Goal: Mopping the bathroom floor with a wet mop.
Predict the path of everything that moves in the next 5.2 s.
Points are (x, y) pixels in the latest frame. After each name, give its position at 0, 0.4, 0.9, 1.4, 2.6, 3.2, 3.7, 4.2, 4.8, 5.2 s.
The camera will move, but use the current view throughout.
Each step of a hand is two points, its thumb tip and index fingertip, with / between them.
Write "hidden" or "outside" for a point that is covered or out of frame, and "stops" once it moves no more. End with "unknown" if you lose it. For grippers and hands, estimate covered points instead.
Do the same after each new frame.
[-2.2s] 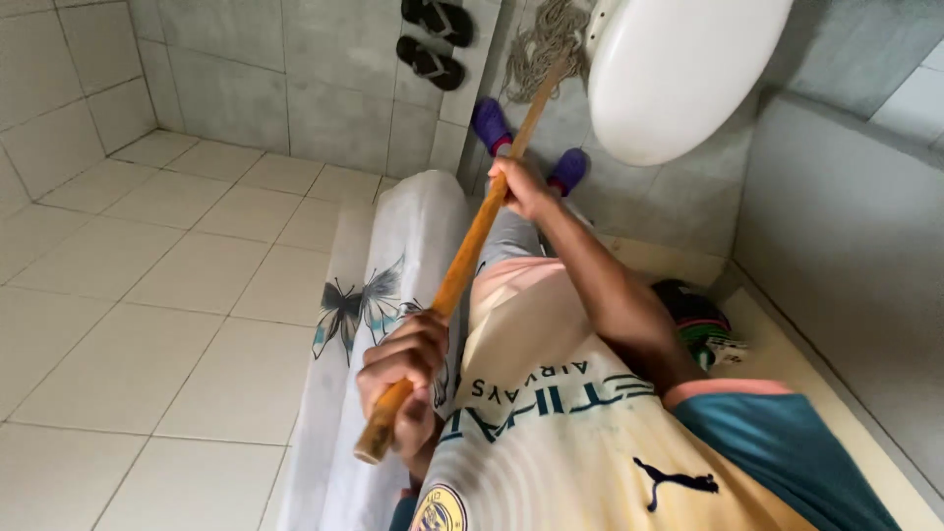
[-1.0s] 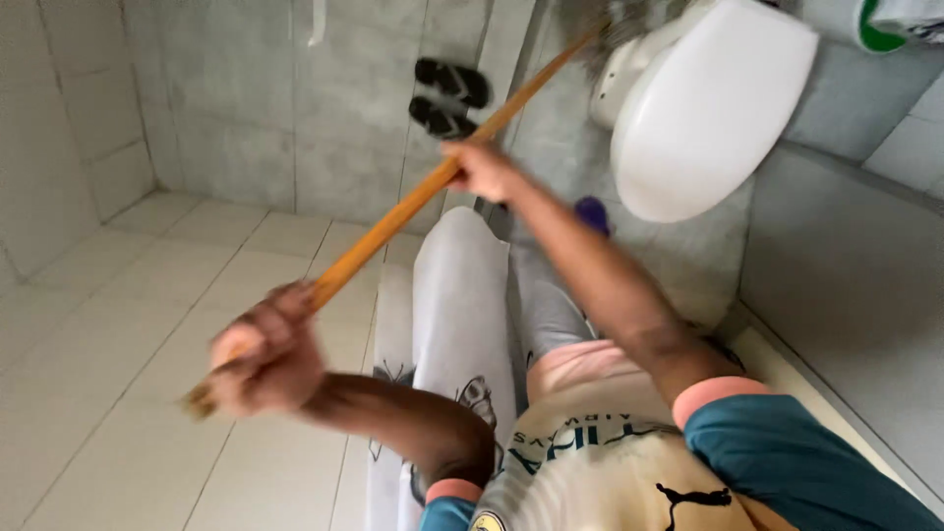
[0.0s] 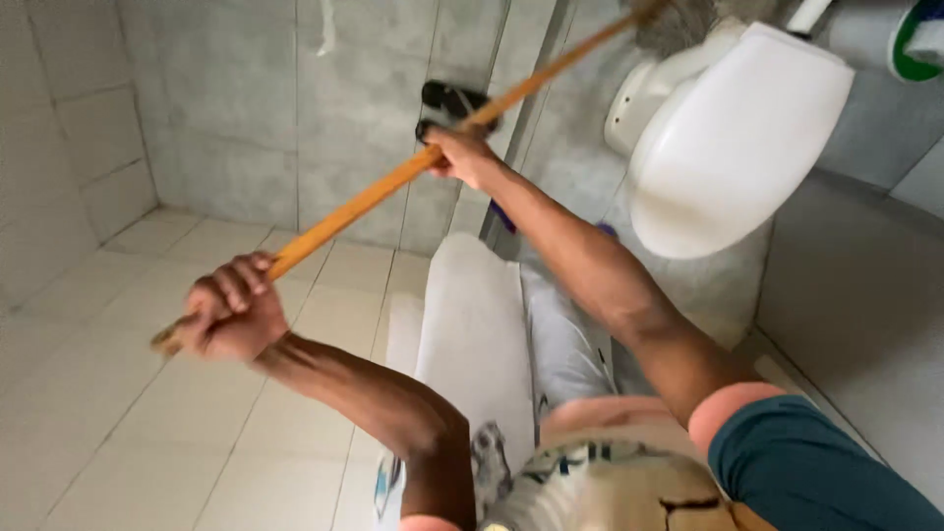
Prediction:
string mop with wooden handle: (425, 158) (473, 212) (579, 345) (757, 403) (675, 496) outside outside outside outside outside
left hand: (206, 305)/(230, 314) (320, 521)/(340, 503) outside outside outside outside unknown
right hand: (436, 131)/(440, 140) (444, 183)/(456, 191) (514, 332)/(519, 339) (644, 355)/(646, 351) (588, 404)/(593, 403) (614, 517)/(623, 516) outside outside (574, 492)/(578, 489) (578, 464)/(587, 466)

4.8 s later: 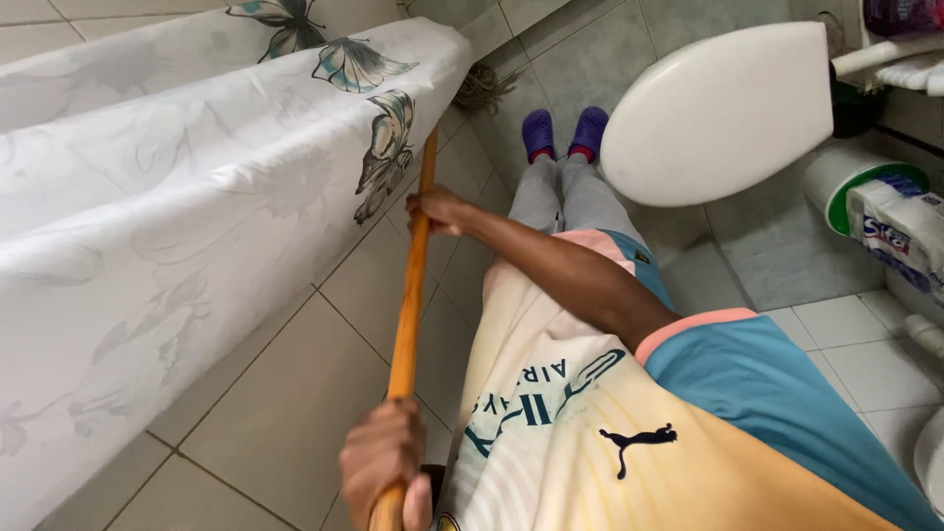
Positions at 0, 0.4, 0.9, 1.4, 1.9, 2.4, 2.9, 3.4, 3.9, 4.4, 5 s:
string mop with wooden handle: (419, 243) (438, 241) (460, 229) (492, 187) (550, 142) (623, 102) (639, 95) (605, 122) (611, 122) (617, 63) (598, 62)
left hand: (377, 470)/(385, 482) (469, 442)/(453, 449) (486, 457)/(463, 457) (496, 448)/(471, 444) (506, 384)/(486, 379) (558, 316)/(551, 315) (564, 315)/(556, 313) (421, 398)/(425, 380) (395, 451)/(391, 427) (464, 349)/(455, 331) (507, 322)/(491, 316)
right hand: (401, 206)/(406, 211) (421, 202)/(425, 209) (446, 186)/(450, 190) (476, 155)/(480, 163) (545, 100)/(546, 108) (621, 51)/(625, 59) (637, 46)/(645, 51) (615, 78)/(614, 81) (638, 48)/(641, 71) (636, 1)/(638, 8) (591, 32)/(601, 41)

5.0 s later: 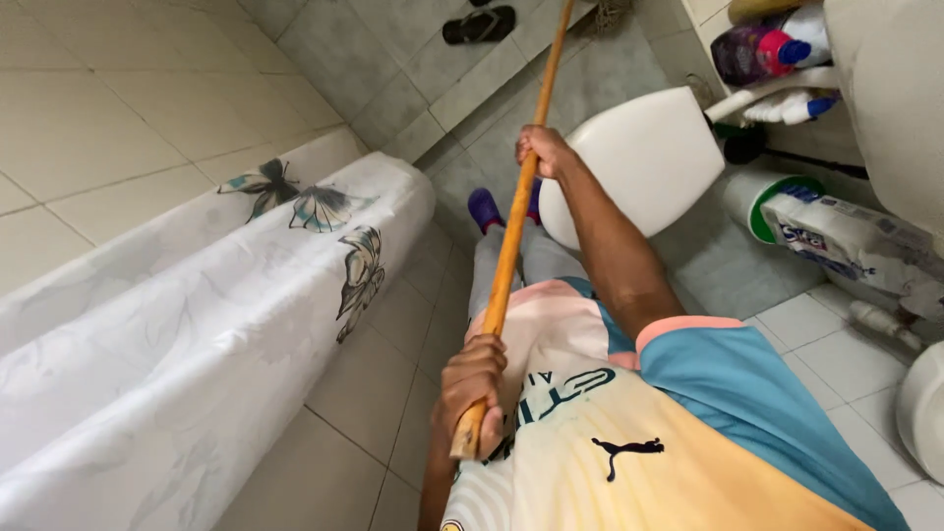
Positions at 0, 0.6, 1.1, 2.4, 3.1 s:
string mop with wooden handle: (528, 171) (541, 188) (559, 159) (573, 187) (460, 266)
left hand: (501, 412)/(486, 408) (470, 466)/(460, 453) (534, 372)/(518, 368) (562, 397)/(552, 393) (458, 526)/(449, 510)
right hand: (518, 138)/(527, 143) (537, 132)/(544, 145) (551, 111)/(550, 116) (566, 129)/(575, 141) (452, 235)/(456, 239)

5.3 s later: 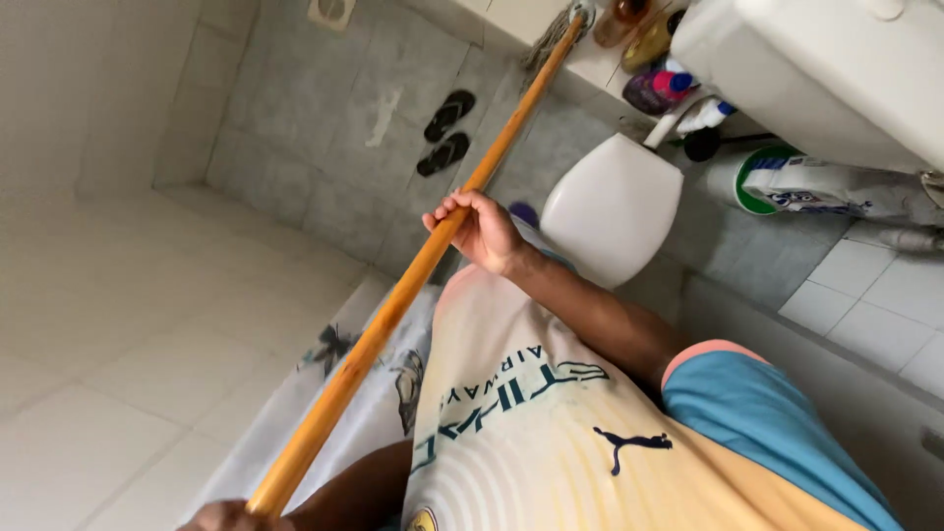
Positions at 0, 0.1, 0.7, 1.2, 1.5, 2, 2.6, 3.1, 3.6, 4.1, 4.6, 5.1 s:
string mop with wooden handle: (460, 211) (454, 199) (450, 125) (436, 118) (417, 100) (355, 73) (313, 29) (335, 46) (351, 71) (331, 43) (303, 62) (235, 94)
right hand: (457, 201)/(458, 207) (458, 176)/(460, 182) (456, 117)/(455, 121) (448, 108)/(449, 116) (432, 103)/(436, 108) (375, 77)/(381, 81) (330, 20)/(338, 24) (348, 32)/(353, 34) (364, 56)/(367, 59) (339, 32)/(343, 34) (316, 47)/(318, 48) (255, 68)/(267, 73)

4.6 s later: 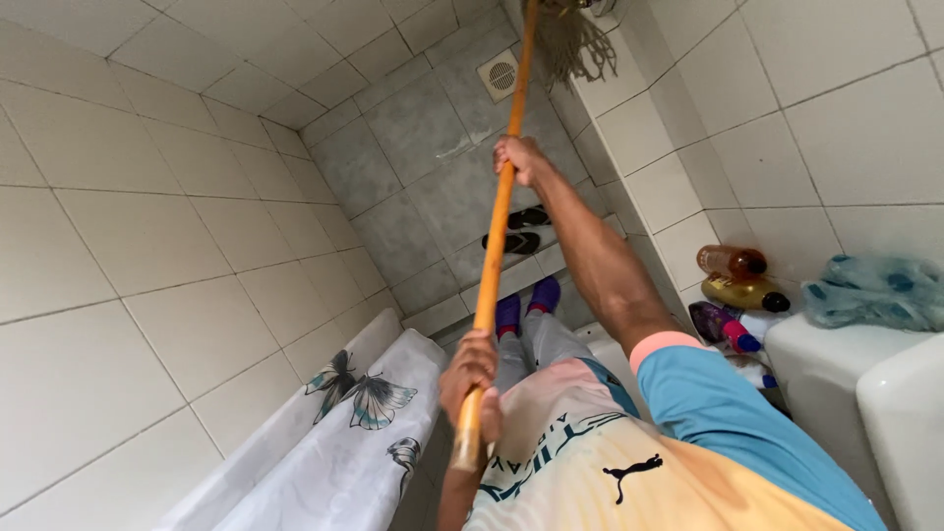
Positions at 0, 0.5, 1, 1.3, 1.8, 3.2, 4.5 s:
string mop with wooden handle: (504, 184) (462, 214) (461, 209) (476, 191) (494, 174) (519, 248) (538, 248)
left hand: (485, 391)/(486, 385) outside/(419, 522) (374, 502)/outside outside (443, 454)/(435, 442) (447, 478)/(446, 470) (457, 462)/(450, 459)
right hand: (499, 141)/(501, 145) (460, 155)/(467, 167) (455, 150)/(465, 164) (476, 123)/(482, 134) (493, 117)/(499, 125) (523, 202)/(523, 211) (530, 215)/(529, 220)

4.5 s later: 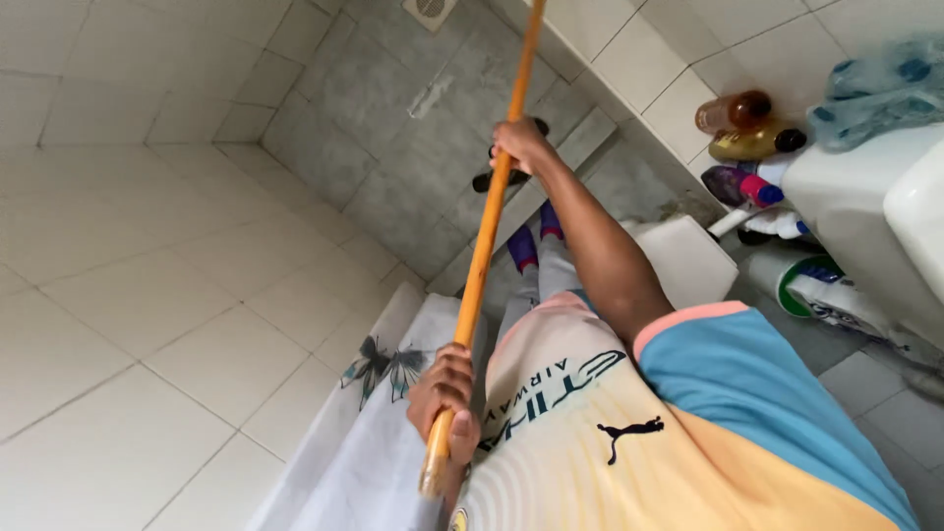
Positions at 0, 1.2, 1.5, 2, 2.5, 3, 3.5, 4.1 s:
string mop with wooden handle: (500, 177) (585, 276) (549, 271) (480, 183) (464, 115) (399, 166) (358, 189) (440, 148)
left hand: (459, 420)/(461, 416) (451, 530)/(425, 520) outside (454, 449)/(446, 443) (500, 314)/(494, 319) (466, 412)/(461, 410) (423, 441)/(428, 431) (456, 275)/(461, 282)
right hand: (495, 143)/(496, 150) (570, 237)/(570, 244) (539, 231)/(539, 238) (470, 138)/(472, 143) (448, 68)/(450, 71) (381, 109)/(390, 112) (342, 128)/(351, 132) (440, 94)/(444, 108)

